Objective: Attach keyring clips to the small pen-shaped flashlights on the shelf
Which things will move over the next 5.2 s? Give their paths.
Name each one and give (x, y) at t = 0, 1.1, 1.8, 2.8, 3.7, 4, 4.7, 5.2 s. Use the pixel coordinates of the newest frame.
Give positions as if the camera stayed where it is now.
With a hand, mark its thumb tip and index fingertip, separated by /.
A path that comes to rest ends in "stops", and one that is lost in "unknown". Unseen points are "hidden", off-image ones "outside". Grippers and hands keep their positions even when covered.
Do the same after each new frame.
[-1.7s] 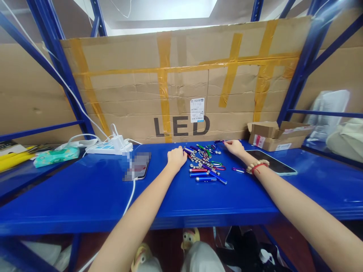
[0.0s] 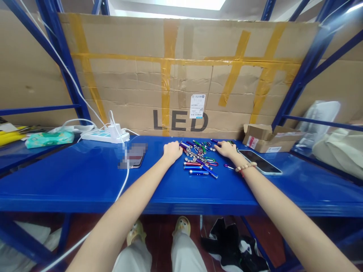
purple pen flashlight with keyring clip: (216, 142) (223, 145) stops
left hand: (180, 146)/(177, 147) (183, 150)/(182, 149) (180, 142)/(179, 140) (175, 141)/(171, 138) (179, 146)/(176, 142) (179, 146)/(177, 143) stops
right hand: (215, 145)/(216, 145) (188, 147)/(185, 146) (178, 155)/(186, 163) (184, 166)/(183, 159) (185, 159)/(183, 153) stops

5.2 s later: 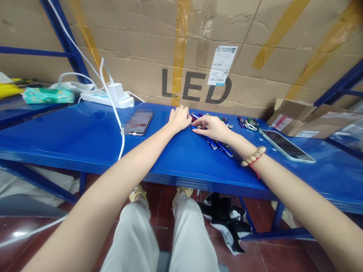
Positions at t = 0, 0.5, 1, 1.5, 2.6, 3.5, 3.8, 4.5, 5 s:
left hand: (190, 116)/(188, 116) (197, 106)/(196, 110) (204, 113)/(200, 116) (192, 105)/(195, 104) (210, 115)/(208, 116) (207, 117)/(209, 113) (207, 114)/(211, 108) (206, 118)/(209, 111) (207, 116)/(203, 114)
right hand: (193, 130)/(192, 126) (206, 109)/(205, 107) (209, 109)/(207, 109) (204, 125)/(203, 124) (204, 125)/(207, 125) (204, 125)/(202, 125) (205, 124)/(204, 125) (201, 125)/(200, 126) (205, 118)/(204, 119)

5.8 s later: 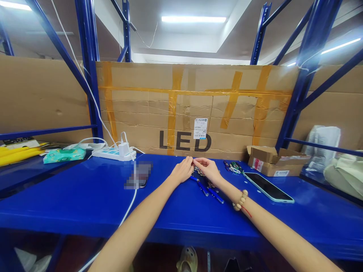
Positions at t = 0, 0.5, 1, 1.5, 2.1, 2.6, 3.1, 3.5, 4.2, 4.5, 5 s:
left hand: (194, 164)/(193, 165) (189, 163)/(190, 165) (183, 154)/(180, 163) (187, 161)/(185, 169) (193, 170)/(192, 175) (195, 165)/(190, 171) stops
right hand: (194, 161)/(193, 161) (192, 164)/(191, 163) (193, 165)/(191, 163) (198, 173)/(199, 173) (200, 174)/(199, 174) (200, 174)/(200, 174) (201, 174)/(199, 175) (199, 174)/(197, 175) (198, 173)/(197, 172) (198, 173)/(198, 171) (199, 173)/(199, 174)

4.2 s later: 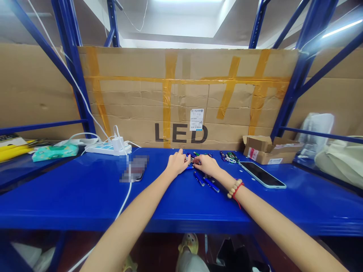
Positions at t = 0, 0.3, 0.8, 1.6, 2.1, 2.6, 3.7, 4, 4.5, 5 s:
right hand: (195, 164)/(193, 164) (195, 164)/(194, 162) (195, 164)/(195, 165) (191, 153)/(189, 152) (187, 158)/(184, 158) (186, 161)/(184, 160) (194, 164)/(193, 164) (193, 164)/(193, 165) (193, 164)/(194, 165) (191, 155)/(190, 155)

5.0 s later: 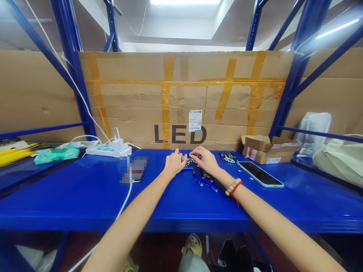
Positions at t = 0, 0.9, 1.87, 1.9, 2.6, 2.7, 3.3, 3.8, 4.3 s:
right hand: (190, 155)/(189, 156) (185, 159)/(185, 158) (198, 147)/(194, 145) (199, 146)/(196, 144) (199, 162)/(196, 160) (199, 162)/(196, 161) (198, 162)/(196, 161) (197, 163)/(195, 160) (192, 162)/(192, 162)

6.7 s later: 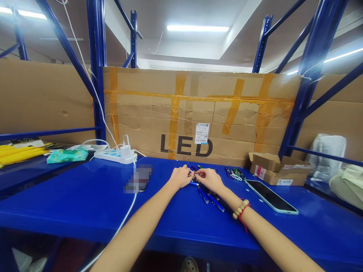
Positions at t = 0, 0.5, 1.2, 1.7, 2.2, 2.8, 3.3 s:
right hand: (196, 175)/(195, 175) (197, 175)/(195, 174) (197, 175)/(194, 174) (197, 176)/(196, 175) (195, 174)/(195, 175) (202, 169)/(196, 165) (200, 172)/(196, 170)

